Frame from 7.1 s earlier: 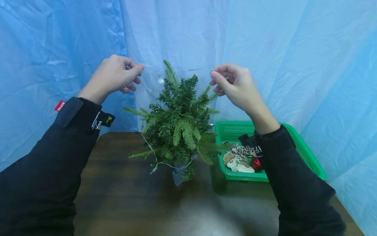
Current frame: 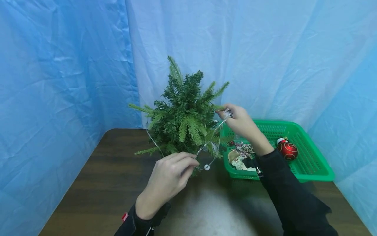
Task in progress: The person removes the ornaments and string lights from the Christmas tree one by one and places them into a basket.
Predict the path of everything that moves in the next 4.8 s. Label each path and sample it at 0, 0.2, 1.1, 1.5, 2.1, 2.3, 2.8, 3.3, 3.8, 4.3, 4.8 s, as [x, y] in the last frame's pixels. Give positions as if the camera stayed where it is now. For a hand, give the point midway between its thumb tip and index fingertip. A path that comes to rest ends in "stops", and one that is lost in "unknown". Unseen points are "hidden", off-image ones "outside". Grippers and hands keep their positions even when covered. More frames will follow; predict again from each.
string lights with small globe bulbs: [210, 146] [208, 145] [215, 146] [206, 157] [192, 169] [189, 170] [185, 168] [183, 167] [181, 166] stops
left hand: [195, 165] [194, 165] [194, 161] [179, 161] [166, 166] [164, 161] [163, 159] [165, 155] stops
right hand: [214, 110] [214, 109] [225, 117] [232, 141] [223, 173] [218, 178] [208, 180] [206, 180] [199, 177] [190, 180] [192, 180]

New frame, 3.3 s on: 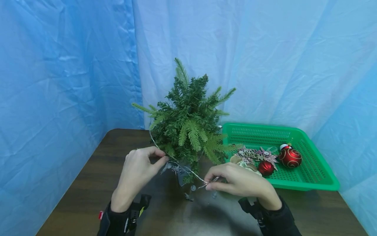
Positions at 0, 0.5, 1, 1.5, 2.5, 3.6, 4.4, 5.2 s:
string lights with small globe bulbs: [183, 170] [180, 170] [176, 170] [178, 170] [177, 170] [178, 173] [150, 159] [122, 128]
left hand: [165, 157] [164, 156] [166, 157] [167, 155] [166, 160] [172, 165] [141, 142] [112, 108]
right hand: [204, 186] [197, 182] [189, 184] [191, 185] [189, 168] [181, 171] [226, 147] [230, 116]

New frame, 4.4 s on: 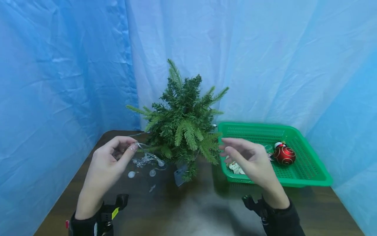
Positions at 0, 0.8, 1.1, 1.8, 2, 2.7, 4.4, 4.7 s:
string lights with small globe bulbs: [145, 160] [116, 130] [112, 117] [126, 119] [127, 125] [136, 137] [149, 165] [148, 166]
left hand: [136, 143] [106, 110] [101, 98] [121, 102] [124, 105] [147, 125] unknown
right hand: [221, 146] [224, 115] [219, 113] [209, 113] [208, 114] [206, 117] [211, 106] [210, 105]

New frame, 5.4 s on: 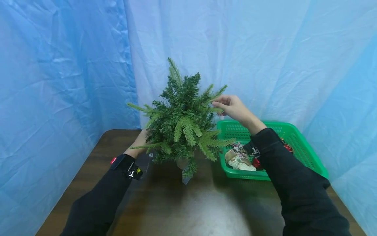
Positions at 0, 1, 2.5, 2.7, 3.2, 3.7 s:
string lights with small globe bulbs: [151, 156] [139, 133] [139, 99] [139, 99] [153, 87] hidden
left hand: [158, 127] [146, 108] [126, 84] [132, 82] [144, 74] unknown
right hand: [210, 104] [211, 103] [216, 100] [218, 101] [228, 99] unknown

